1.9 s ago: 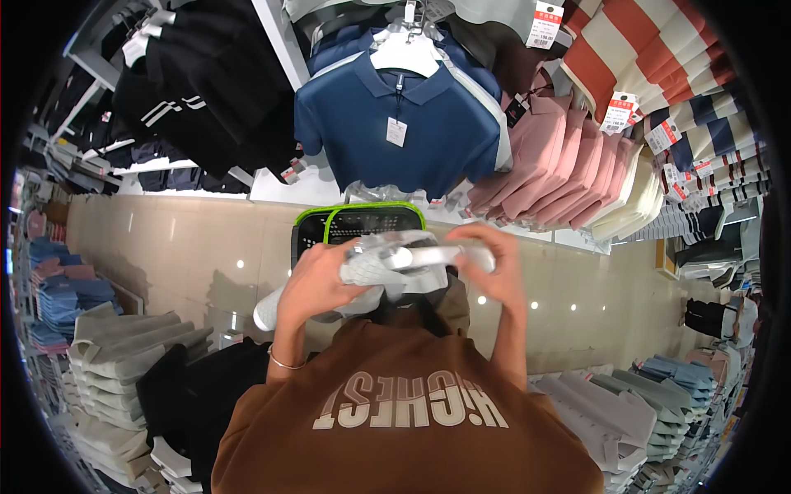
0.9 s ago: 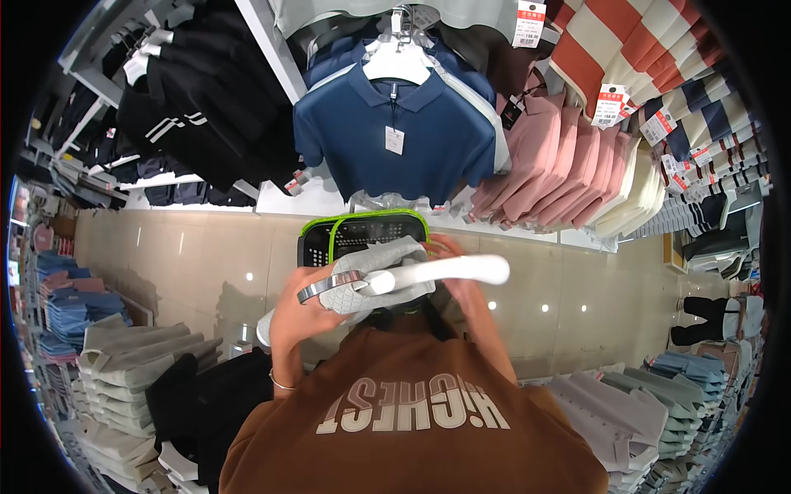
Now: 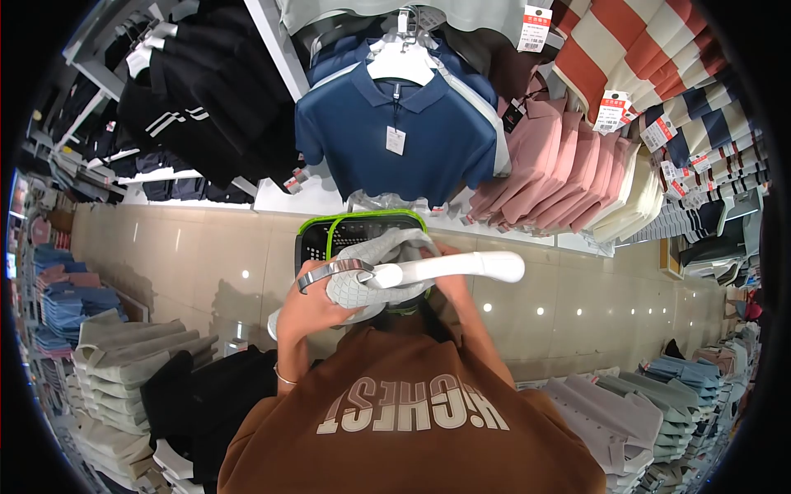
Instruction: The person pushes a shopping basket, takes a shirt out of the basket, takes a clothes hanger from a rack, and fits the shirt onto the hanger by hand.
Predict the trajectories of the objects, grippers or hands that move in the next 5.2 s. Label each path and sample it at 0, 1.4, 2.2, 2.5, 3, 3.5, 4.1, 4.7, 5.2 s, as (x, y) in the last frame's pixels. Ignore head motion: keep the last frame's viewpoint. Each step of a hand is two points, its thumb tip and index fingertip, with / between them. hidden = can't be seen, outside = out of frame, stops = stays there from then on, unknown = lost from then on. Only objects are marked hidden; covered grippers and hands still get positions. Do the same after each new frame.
light grey polo shirt: (371, 269) (369, 266) (370, 270) (383, 251) (388, 228) (373, 264) (351, 270) (355, 258) (376, 259)
white hanger with metal hook: (395, 274) (358, 241) (361, 247) (354, 218) (361, 210) (376, 250) (376, 251) (388, 223) (387, 224)
left hand: (361, 310)/(357, 271) (328, 273)/(328, 249) (343, 265)/(345, 250) (335, 241)/(334, 233) (357, 236)/(351, 219) (360, 282)/(359, 254) (359, 274)/(360, 242) (337, 253)/(318, 217) (349, 270)/(367, 259)
right hand: (419, 256)/(421, 247) (502, 232)/(502, 216) (515, 229)/(521, 215) (516, 228)/(519, 215) (393, 288)/(401, 278) (439, 261)/(434, 237) (403, 277)/(400, 233) (415, 265)/(424, 227) (415, 260)/(424, 228)

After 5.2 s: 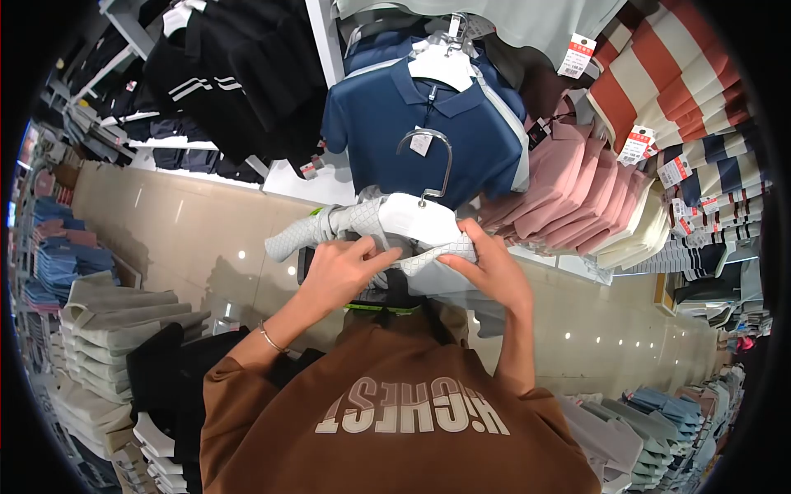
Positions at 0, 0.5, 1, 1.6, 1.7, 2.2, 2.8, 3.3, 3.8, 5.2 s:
light grey polo shirt: (402, 253) (407, 267) (405, 272) (409, 274) (409, 274) (411, 273) (407, 270) (406, 272) (411, 273) (418, 274)
white hanger with metal hook: (418, 220) (411, 225) (406, 232) (414, 231) (415, 230) (421, 226) (410, 225) (416, 226) stops
left hand: (372, 260)/(392, 252) (379, 263)/(374, 259) (374, 268)/(382, 263) (382, 271)/(380, 269) (379, 270)/(379, 271) (390, 282)/(395, 277) (396, 279)/(395, 269) (388, 277)/(399, 274) (395, 277)/(405, 269) (404, 278)/(410, 277)

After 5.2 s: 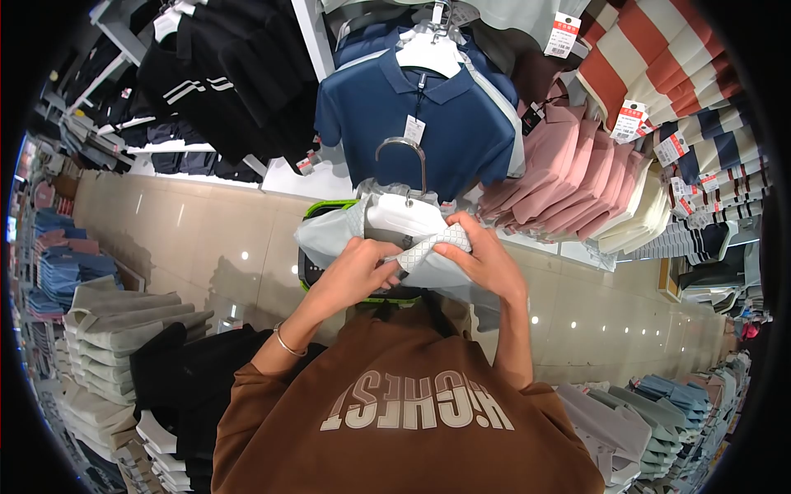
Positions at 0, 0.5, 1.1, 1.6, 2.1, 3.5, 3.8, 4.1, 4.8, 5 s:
light grey polo shirt: (410, 257) (414, 259) (420, 259) (421, 257) (417, 256) (422, 255) (427, 252) (425, 255) (417, 250) (411, 253)
white hanger with metal hook: (405, 215) (409, 217) (429, 218) (433, 216) (426, 211) (400, 220) (405, 219) (404, 212) (401, 208) (401, 202)
left hand: (396, 262)/(403, 261) (401, 267)/(404, 264) (410, 277)/(408, 264) (418, 271)/(414, 259) (408, 265)/(410, 261) (417, 256)/(426, 258) (428, 259)/(433, 262) (420, 256)/(430, 248) (405, 245)/(415, 234) (393, 231)/(401, 222)
right hand: (437, 247)/(448, 225) (440, 248)/(450, 228) (461, 253)/(474, 229) (464, 253)/(477, 228) (457, 247)/(469, 222) (435, 266)/(442, 224) (448, 259)/(447, 223) (451, 240)/(448, 215) (445, 235)/(434, 214) (444, 235)/(434, 219)

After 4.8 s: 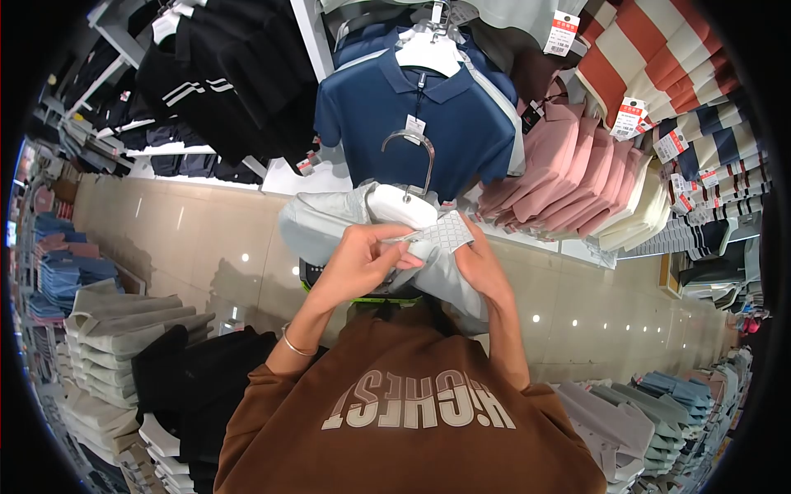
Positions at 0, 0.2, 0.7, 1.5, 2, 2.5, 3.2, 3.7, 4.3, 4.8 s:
white hanger with metal hook: (403, 207) (403, 201) (416, 198) (451, 193) (434, 195) (408, 208) (415, 209) (409, 210) (409, 202) (410, 202)
left hand: (408, 244)/(418, 233) (395, 231)/(403, 221) (398, 222)/(402, 211) (388, 264)/(401, 243) (383, 236)/(386, 226) (383, 250)/(388, 243) (402, 244)/(407, 232) (410, 244)/(415, 239) (396, 231)/(409, 219) (393, 221)/(375, 227)
right hand: (448, 234)/(436, 213) (447, 234)/(436, 218) (456, 240)/(448, 223) (485, 231)/(481, 214) (473, 235)/(467, 216) (459, 244)/(449, 224) (466, 250)/(456, 227) (462, 249)/(451, 224) (462, 242)/(448, 217) (465, 242)/(450, 219)

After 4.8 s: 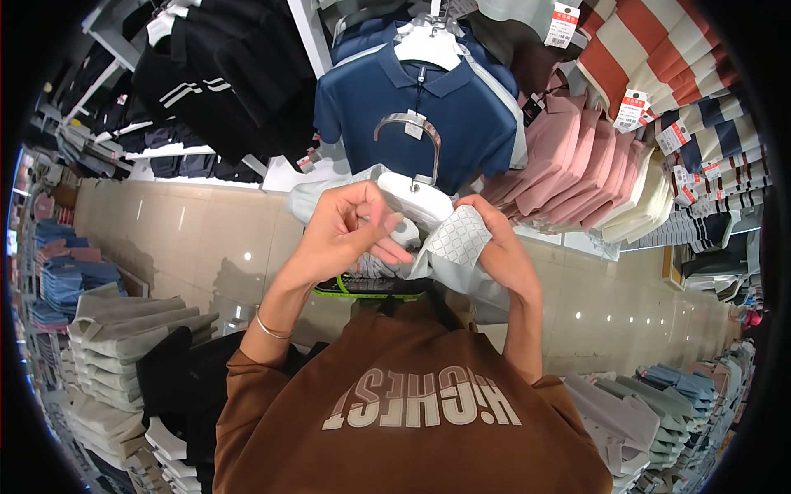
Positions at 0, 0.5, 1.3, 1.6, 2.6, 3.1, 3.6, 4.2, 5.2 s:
white hanger with metal hook: (413, 198) (427, 198) (414, 193) (416, 189) (425, 189) (427, 181) (423, 186) (419, 190) (449, 188)
left hand: (396, 217)/(379, 224) (401, 223)/(403, 225) (425, 248)/(432, 222) (413, 237)/(423, 216) (403, 232)/(409, 218) (437, 264)/(432, 228) (421, 256)/(428, 236) (441, 258)/(426, 231) (398, 217)/(397, 219)
right hand: (470, 237)/(454, 214) (472, 234)/(462, 215) (462, 240)/(456, 201) (456, 258)/(463, 187) (457, 244)/(489, 175) (450, 235)/(482, 176) (443, 241)/(481, 182) (445, 247)/(463, 187) (506, 204)/(499, 234)

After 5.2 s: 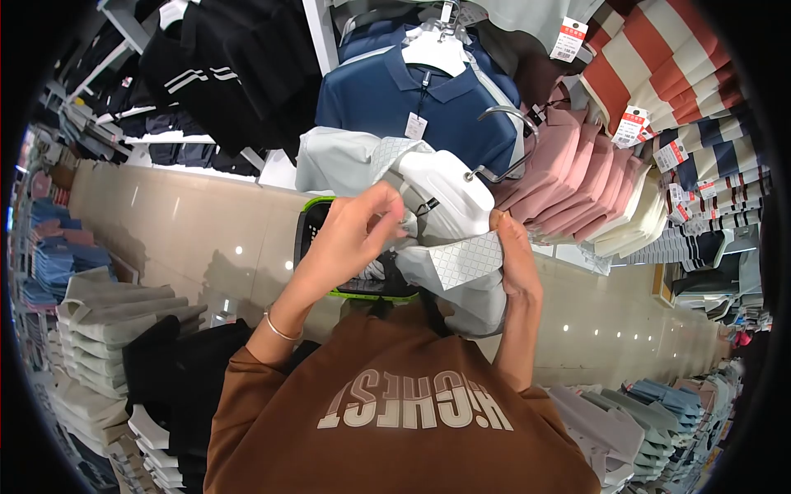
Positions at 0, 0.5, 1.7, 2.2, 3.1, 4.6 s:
light grey polo shirt: (420, 241) (422, 244) (422, 237) (449, 238) (526, 241) (581, 289)
white hanger with metal hook: (447, 191) (443, 188) (439, 183) (478, 187) (553, 206) (598, 258)
left hand: (396, 216)/(395, 217) (417, 255)/(421, 239) (404, 240)/(405, 217) (431, 241)/(432, 231) (510, 237)/(517, 221) (563, 288)/(562, 278)
right hand: (502, 210)/(494, 239) (488, 210)/(487, 232) (450, 242)/(478, 222) (477, 244)/(507, 232) (551, 255)/(572, 245) (599, 294)/(613, 282)

